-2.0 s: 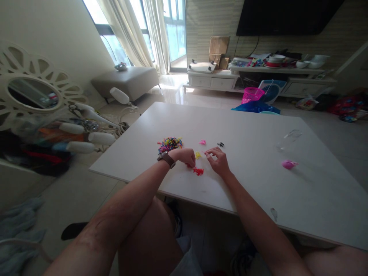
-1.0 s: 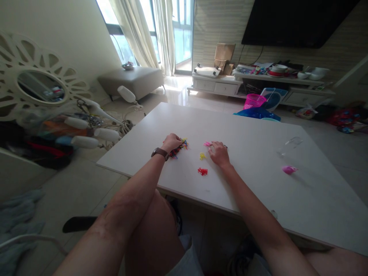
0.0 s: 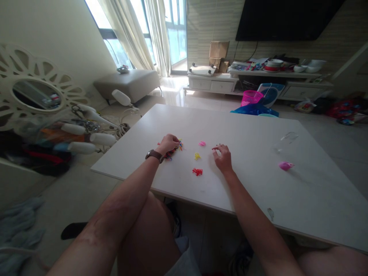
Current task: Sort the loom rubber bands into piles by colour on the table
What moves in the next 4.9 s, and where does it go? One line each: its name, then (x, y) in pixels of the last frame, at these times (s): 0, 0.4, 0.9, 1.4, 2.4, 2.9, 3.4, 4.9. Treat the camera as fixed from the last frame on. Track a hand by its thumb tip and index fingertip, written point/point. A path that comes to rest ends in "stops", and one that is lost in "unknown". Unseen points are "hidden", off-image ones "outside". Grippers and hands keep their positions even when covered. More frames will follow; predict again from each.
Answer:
left hand: (179, 145)/(179, 145) (194, 153)/(194, 154) (196, 154)/(197, 155) (196, 154)/(196, 155) (170, 141)/(169, 140) (166, 143)/(165, 142) (169, 144)/(167, 143) (169, 140)/(167, 142)
right hand: (215, 150)/(212, 150) (201, 157)/(200, 155) (202, 155)/(201, 157) (200, 159)/(197, 157) (202, 149)/(202, 143) (213, 150)/(211, 147) (215, 151)/(212, 150) (213, 151)/(211, 152)

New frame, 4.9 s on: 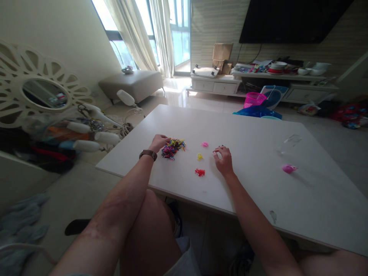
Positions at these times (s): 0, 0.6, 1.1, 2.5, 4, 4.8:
right hand: (215, 153)/(213, 153) (215, 153)/(213, 154) (215, 153)/(213, 154) (215, 153)/(213, 154) (214, 153)/(211, 154) (207, 155)/(206, 156)

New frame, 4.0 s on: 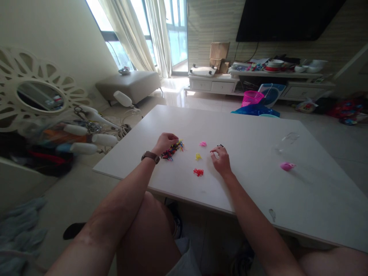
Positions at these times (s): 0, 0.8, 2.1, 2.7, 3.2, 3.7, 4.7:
blue rubber band: hidden (205, 155) (219, 158) (219, 156) hidden hidden hidden
left hand: (179, 141)/(178, 141) (204, 155)/(203, 155) (196, 152)/(196, 151) (199, 152)/(199, 151) (175, 139)/(176, 138) (173, 147)/(172, 146) (170, 145)/(170, 142)
right hand: (212, 152)/(210, 154) (206, 155)/(205, 155) (221, 157)/(219, 159) (221, 155)/(219, 156) (223, 152)/(221, 153) stops

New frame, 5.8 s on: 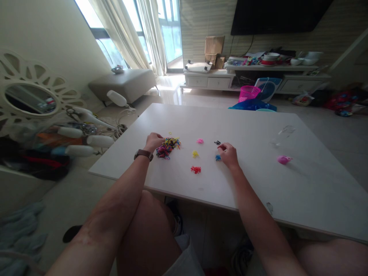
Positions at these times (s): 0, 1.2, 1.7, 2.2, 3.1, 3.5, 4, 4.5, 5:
left hand: (165, 142)/(164, 141) (167, 140)/(166, 138) (182, 141)/(183, 140) (200, 150)/(200, 148) (197, 145)/(197, 147) stops
right hand: (220, 148)/(218, 150) (220, 148)/(218, 150) (215, 149)/(213, 150) (202, 156)/(197, 152) (200, 159)/(196, 156) (202, 155)/(198, 151) (200, 159)/(195, 155) stops

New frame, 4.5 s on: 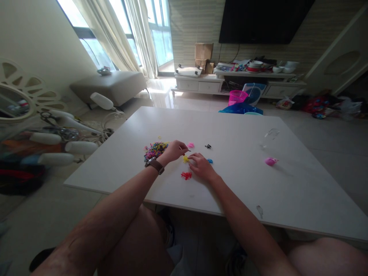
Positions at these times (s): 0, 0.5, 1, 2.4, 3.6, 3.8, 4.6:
black rubber band: (189, 151) (189, 151) (189, 151) (190, 153) (210, 147) hidden hidden
left hand: (188, 150)/(188, 153) (188, 150)/(188, 153) (188, 151)/(188, 153) (189, 151)/(189, 155) (165, 140)/(166, 139) (160, 144)/(161, 143) (161, 154)/(162, 152)
right hand: (190, 164)/(186, 160) (190, 165)/(186, 159) (192, 164)/(186, 159) (193, 162)/(188, 158) (211, 149)/(210, 148) stops

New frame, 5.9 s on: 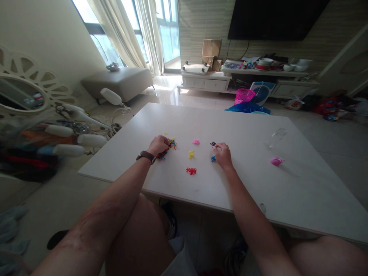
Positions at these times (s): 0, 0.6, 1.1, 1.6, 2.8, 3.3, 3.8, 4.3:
black rubber band: hidden hidden hidden (188, 148) (199, 152) (197, 153) (214, 144) (215, 144)
left hand: (167, 148)/(169, 147) (167, 149)/(170, 147) (167, 145)/(169, 143) (186, 152)/(186, 148) (192, 167)/(196, 162) (196, 157)/(195, 157) (188, 153)/(189, 155) (177, 140)/(177, 141)
right hand: (215, 147)/(213, 149) (214, 147)/(213, 149) (215, 147)/(213, 149) (200, 153)/(199, 153) (199, 152)/(199, 153) (198, 153)/(198, 154) (215, 144)/(215, 145) (217, 144)/(217, 146)

